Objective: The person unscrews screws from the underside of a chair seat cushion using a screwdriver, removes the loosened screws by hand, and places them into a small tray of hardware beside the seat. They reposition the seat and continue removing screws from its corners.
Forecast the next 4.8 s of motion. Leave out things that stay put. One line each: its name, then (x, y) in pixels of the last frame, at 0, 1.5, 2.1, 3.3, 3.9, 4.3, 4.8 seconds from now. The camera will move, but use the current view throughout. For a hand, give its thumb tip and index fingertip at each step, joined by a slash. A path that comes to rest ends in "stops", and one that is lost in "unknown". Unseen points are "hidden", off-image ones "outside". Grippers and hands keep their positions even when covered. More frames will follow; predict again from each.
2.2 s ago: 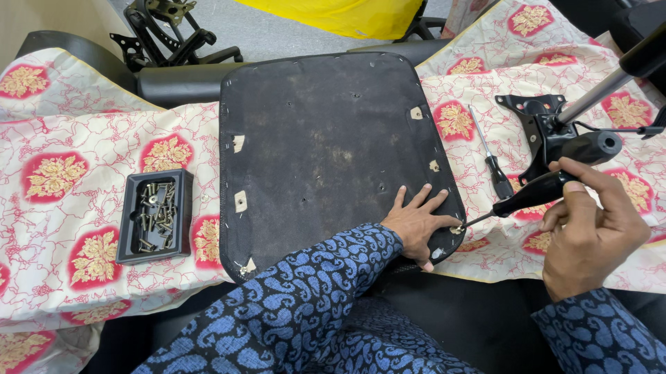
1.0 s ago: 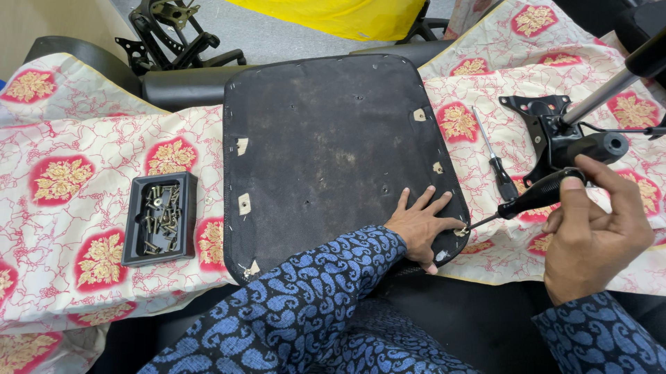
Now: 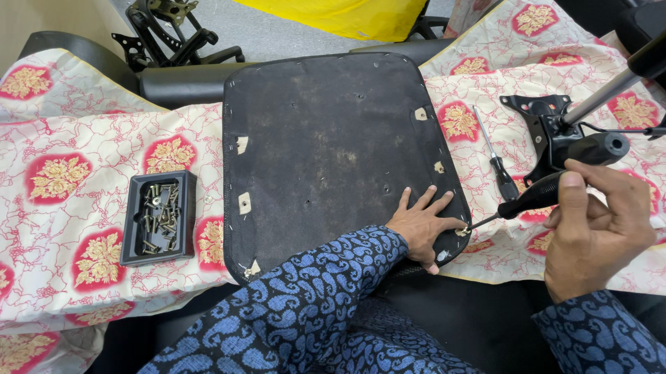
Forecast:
black-handled screwdriver: (526, 202) (528, 203) (528, 206) (525, 206) (525, 205) (547, 186) (423, 143)
left hand: (429, 277)/(466, 227) (429, 276)/(466, 226) (427, 276)/(465, 227) (428, 276)/(464, 228) (428, 278)/(464, 228) (429, 277)/(458, 217) (396, 213)/(388, 168)
right hand: (572, 174)/(573, 165) (576, 177)/(578, 167) (577, 180)/(574, 172) (557, 181)/(570, 171) (567, 183)/(578, 169) (617, 167)/(617, 147) (434, 171)/(435, 158)

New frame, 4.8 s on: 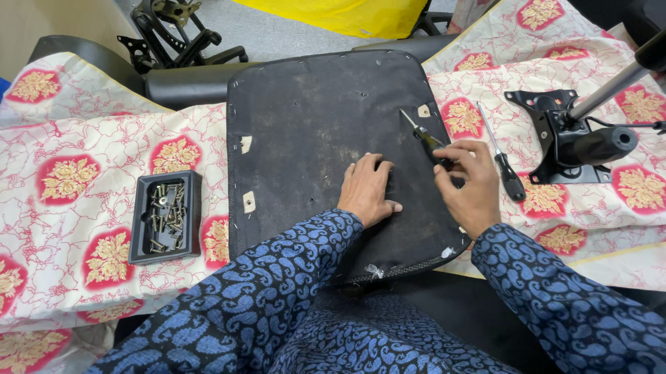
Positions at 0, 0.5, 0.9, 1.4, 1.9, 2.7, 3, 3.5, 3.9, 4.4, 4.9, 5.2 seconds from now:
black-handled screwdriver: (425, 139) (409, 150) stops
left hand: (399, 210)/(391, 165) (396, 210)/(389, 165) (395, 210)/(386, 167) (396, 209)/(387, 165) (396, 200)/(389, 158) (445, 251)/(452, 196) (446, 253)/(451, 195) (447, 247)/(451, 194) (402, 209)/(404, 176) (388, 215)/(390, 180) stops
right hand: (437, 167)/(438, 154) (461, 181)/(465, 173) (459, 227)/(473, 223) (461, 229)/(466, 222) (461, 233)/(465, 216) (464, 230)/(471, 222) (462, 228)/(471, 221) (465, 231)/(468, 221) (464, 232)/(467, 224) (467, 230)/(466, 216) stops

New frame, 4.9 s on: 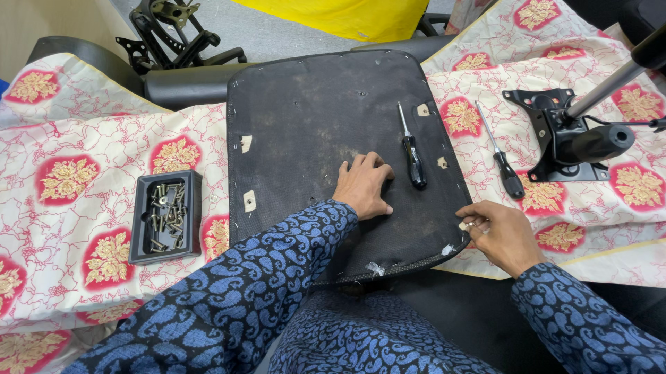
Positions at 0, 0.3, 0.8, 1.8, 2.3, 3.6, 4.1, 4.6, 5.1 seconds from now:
right hand: (469, 227)/(462, 212) (466, 224)/(467, 210) (477, 225)/(457, 209) (460, 220)/(469, 210) (470, 226)/(464, 215) (471, 231)/(468, 224) stops

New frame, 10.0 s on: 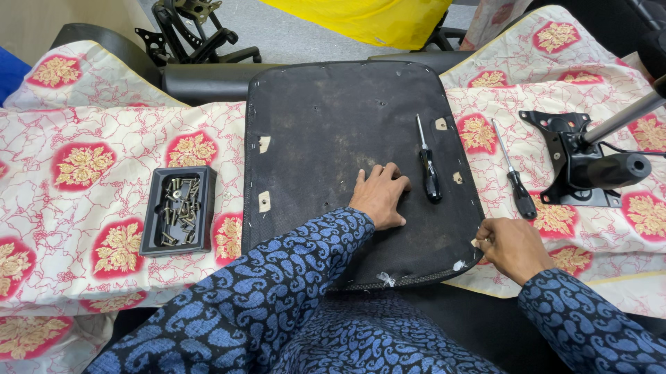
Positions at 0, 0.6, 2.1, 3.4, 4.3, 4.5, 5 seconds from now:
black-handled screwdriver: (427, 160) (427, 160) (427, 160) (423, 160) (349, 224) (307, 255) (272, 268)
black chair seat cushion: (357, 172) (357, 172) (357, 172) (357, 170) (348, 186) (347, 192) (344, 198)
small brass screw: (480, 242) hidden (296, 150) hidden hidden hidden hidden
left hand: (403, 223)/(407, 187) (403, 224)/(407, 188) (292, 156)/(289, 153) (307, 196)/(273, 163) (284, 242)/(242, 189) (275, 246)/(246, 188) (273, 252)/(247, 191)
right hand: (481, 242)/(482, 238) (480, 243)/(484, 239) (406, 161)/(395, 166) (424, 189)/(439, 166) (368, 190)/(378, 151) (328, 222)/(333, 180) (288, 237)/(289, 198)

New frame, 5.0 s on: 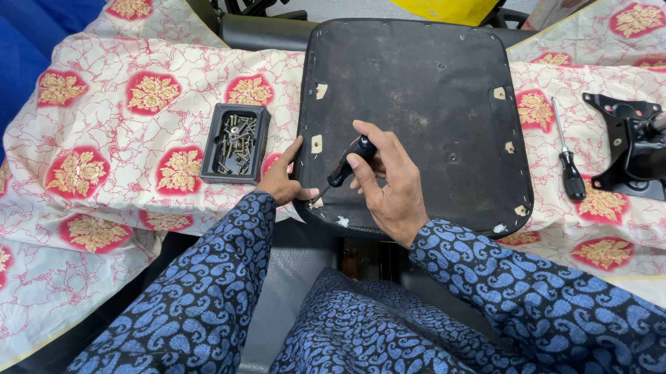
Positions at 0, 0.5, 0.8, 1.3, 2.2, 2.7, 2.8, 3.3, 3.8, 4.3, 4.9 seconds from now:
black-handled screwdriver: (343, 170) (325, 176) (311, 175) (319, 175) (321, 173) (323, 171) stops
left hand: (317, 196)/(299, 138) (310, 202)/(292, 143) (306, 205)/(294, 150) (310, 200)/(293, 153) stops
right hand: (350, 160)/(355, 123) (320, 180)/(314, 143) (310, 185)/(298, 149) (318, 172)/(311, 150) (332, 172)/(319, 152) (333, 168)/(320, 149) (335, 167)/(322, 148) (339, 166)/(321, 148) (326, 167)/(316, 147) (325, 163)/(325, 147) (325, 161)/(322, 146)

